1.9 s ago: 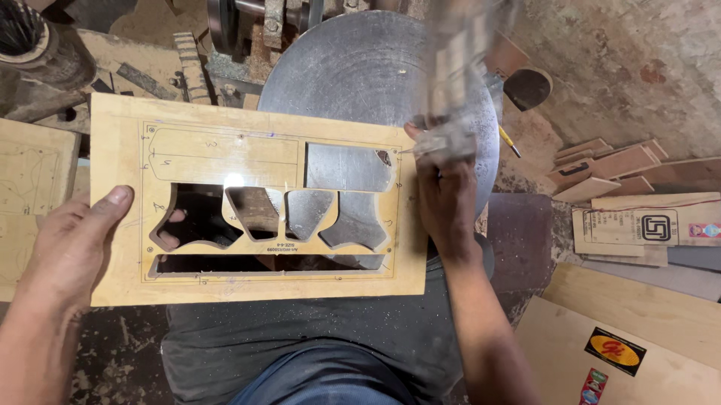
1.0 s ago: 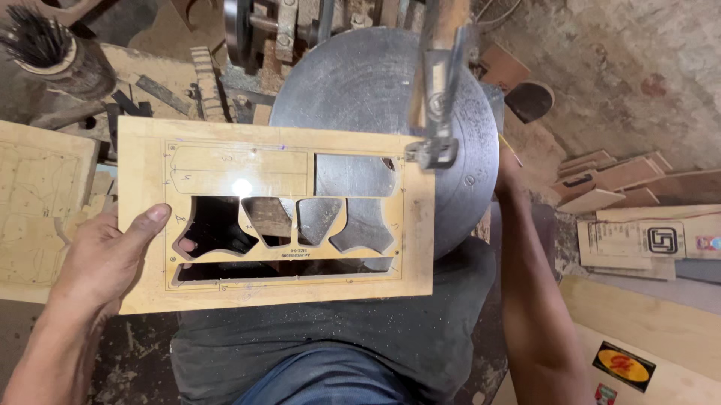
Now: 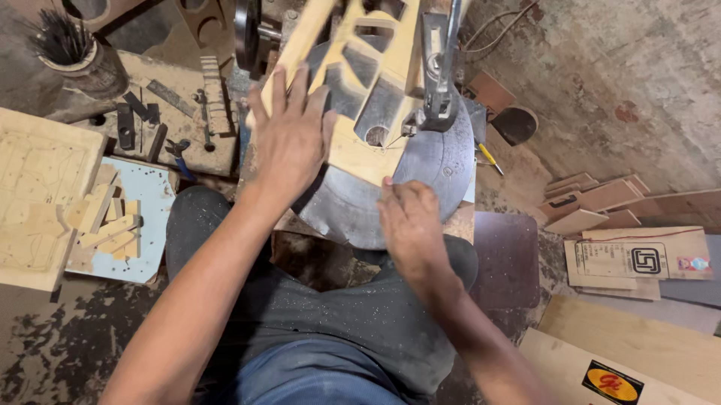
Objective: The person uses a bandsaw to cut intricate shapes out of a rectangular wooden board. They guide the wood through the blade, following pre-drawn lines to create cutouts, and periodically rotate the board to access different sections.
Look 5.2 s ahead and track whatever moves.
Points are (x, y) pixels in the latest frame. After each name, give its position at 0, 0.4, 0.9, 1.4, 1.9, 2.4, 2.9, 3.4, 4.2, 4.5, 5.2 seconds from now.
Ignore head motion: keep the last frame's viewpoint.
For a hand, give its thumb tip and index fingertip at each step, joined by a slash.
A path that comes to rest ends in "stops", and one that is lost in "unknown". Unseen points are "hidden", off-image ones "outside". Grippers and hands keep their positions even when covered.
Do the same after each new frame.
rectangular wooden board with cutouts: (351, 70) (398, 74) (348, 74) (419, 82) (364, 76) (433, 109) (355, 131) (311, 162) (286, 181) (311, 177) (344, 148)
black metal saw tension lever: (452, 39) (452, 39) (452, 39) (452, 39) (452, 39) (452, 39) (437, 122) (423, 204) (430, 90) stops
left hand: (337, 114)/(323, 86) (365, 109)/(366, 90) (348, 146)/(324, 110) (366, 122)/(373, 74) (345, 141)/(328, 112) (364, 140)/(368, 105) (348, 206)/(319, 164) (392, 188)/(391, 166) (352, 197)/(338, 156) (250, 135)/(231, 127) (269, 143)/(262, 132)
right hand: (379, 205)/(386, 179) (381, 198)/(384, 188) (446, 46)/(437, 51) (503, 117)/(495, 126) (456, 67)/(448, 67) (510, 124)/(495, 128) (492, 40)/(493, 19) (387, 305)/(399, 257) (540, 56)/(492, 30) (401, 167)/(404, 141) (400, 136)/(367, 137)

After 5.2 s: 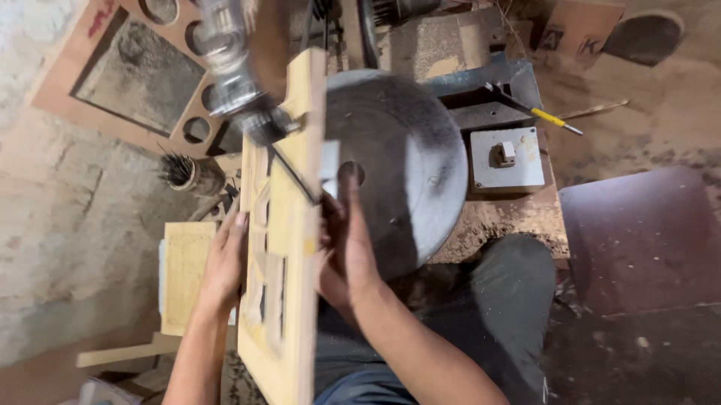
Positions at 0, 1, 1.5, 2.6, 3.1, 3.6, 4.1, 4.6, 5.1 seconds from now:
rectangular wooden board with cutouts: (279, 219) (266, 163) (311, 173) (301, 182) (301, 182) (301, 182) (342, 162) (333, 149) (320, 138)
black metal saw tension lever: (293, 174) (293, 174) (293, 174) (293, 174) (293, 174) (455, 60) (531, 7) hidden hidden
left hand: (244, 214)/(249, 199) (260, 182)/(270, 177) (240, 160)/(226, 145) (430, 191)/(418, 153) (443, 171)/(422, 169) (318, 166)/(325, 137) (299, 237)/(318, 226) (286, 210)/(308, 205) (285, 194)/(308, 191)
right hand: (352, 188)/(312, 199) (345, 150)/(329, 149) (361, 162)/(339, 151) (379, 55)/(388, 12) (431, 9)/outside unknown

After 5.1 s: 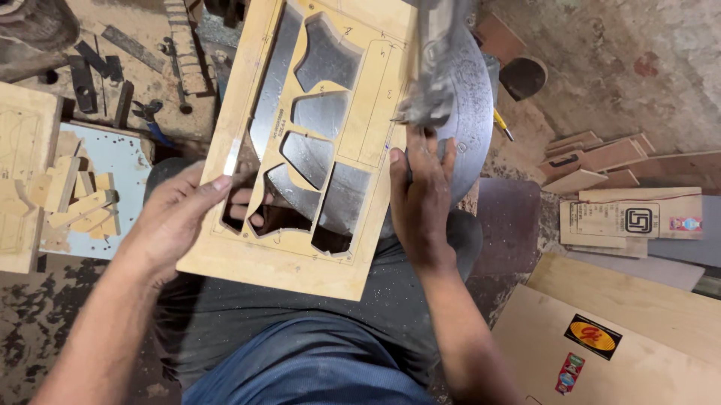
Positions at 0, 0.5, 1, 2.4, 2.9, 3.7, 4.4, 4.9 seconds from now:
rectangular wooden board with cutouts: (306, 137) (322, 153) (324, 150) (319, 142) (321, 143) (322, 143) (321, 135) (325, 130)
left hand: (230, 178)/(252, 172) (251, 220)/(268, 205) (250, 220)/(269, 206) (247, 205)/(266, 191) (250, 204)/(267, 190) (252, 214)/(268, 198) (249, 200)/(268, 185) (252, 197)/(268, 183)
right hand: (397, 154)/(411, 120) (404, 154)/(410, 121) (407, 153)/(411, 123) (405, 153)/(414, 124) (409, 154)/(416, 124) (406, 147)/(409, 126) (408, 139)/(411, 114) (409, 139)/(410, 123)

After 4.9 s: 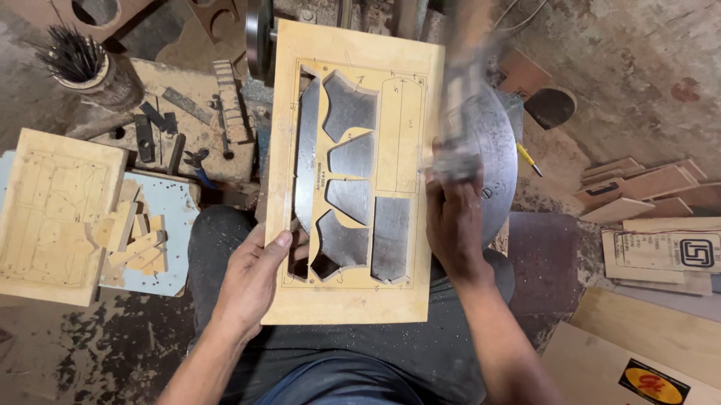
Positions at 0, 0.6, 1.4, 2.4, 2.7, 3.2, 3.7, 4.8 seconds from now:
rectangular wooden board with cutouts: (354, 175) (354, 172) (355, 167) (354, 173) (343, 189) (359, 214) (384, 225) (382, 218)
left hand: (285, 234)/(300, 220) (286, 233)/(299, 219) (287, 229)/(298, 211) (321, 169)/(301, 120) (424, 144)/(433, 97) (397, 147)/(371, 103) (390, 219)/(404, 163) (386, 212)/(402, 155)
right hand: (432, 178)/(433, 162) (435, 176)/(436, 163) (432, 168)/(443, 149) (433, 155)/(437, 132) (427, 160)/(429, 147) (453, 268)/(476, 239) (499, 257)/(519, 234) (496, 253)/(517, 230)

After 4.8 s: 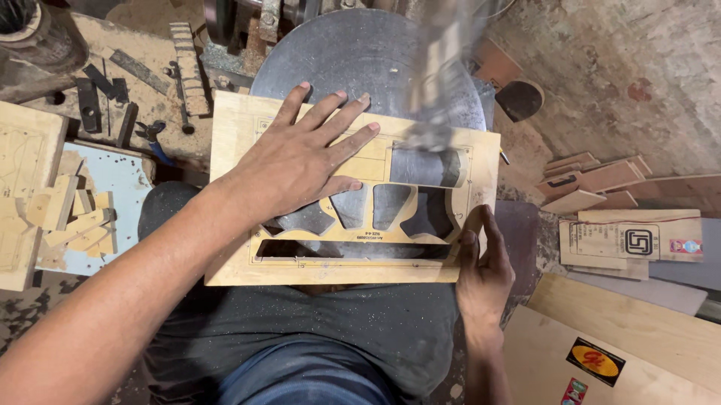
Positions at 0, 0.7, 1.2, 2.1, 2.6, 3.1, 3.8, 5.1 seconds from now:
rectangular wooden board with cutouts: (354, 196) (352, 189) (351, 185) (349, 180) (352, 176) (356, 174) (362, 181) (386, 157)
left hand: (358, 189)/(376, 128) (359, 185)/(378, 124) (360, 183)/(379, 121) (358, 177)/(378, 116) (360, 174)/(378, 112) (361, 172)/(383, 122) (370, 157)/(399, 124) (366, 162)/(367, 123)
right hand: (468, 234)/(489, 210) (470, 229)/(490, 204) (470, 229)/(491, 204) (471, 224)/(491, 199) (474, 220)/(493, 195) (474, 216)/(494, 190) (485, 171)/(497, 139) (450, 260)/(466, 228)

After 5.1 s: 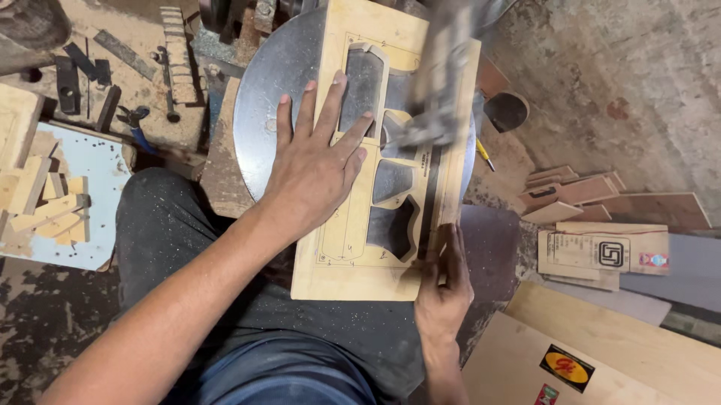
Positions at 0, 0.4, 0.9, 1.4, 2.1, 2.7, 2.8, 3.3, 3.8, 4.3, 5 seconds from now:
rectangular wooden board with cutouts: (381, 152) (380, 150) (382, 148) (382, 144) (381, 142) (383, 140) (383, 138) (381, 138) (379, 136) (379, 138) (381, 126)
left hand: (361, 155)/(364, 116) (361, 150)/(363, 115) (362, 145)/(364, 109) (362, 141)/(364, 106) (362, 136)/(367, 102) (362, 133)/(367, 100) (362, 132)/(367, 100) (364, 129)/(366, 96) (362, 126)/(364, 97) (364, 122)/(365, 97) (364, 114)/(365, 87)
right hand: (435, 259)/(453, 228) (436, 258)/(451, 225) (438, 256)/(452, 219) (439, 247)/(454, 214) (438, 246)/(453, 211) (438, 240)/(452, 210) (439, 239)/(452, 209) (438, 237)/(452, 207) (436, 234)/(450, 206) (438, 235)/(450, 205) (439, 224)/(448, 197)

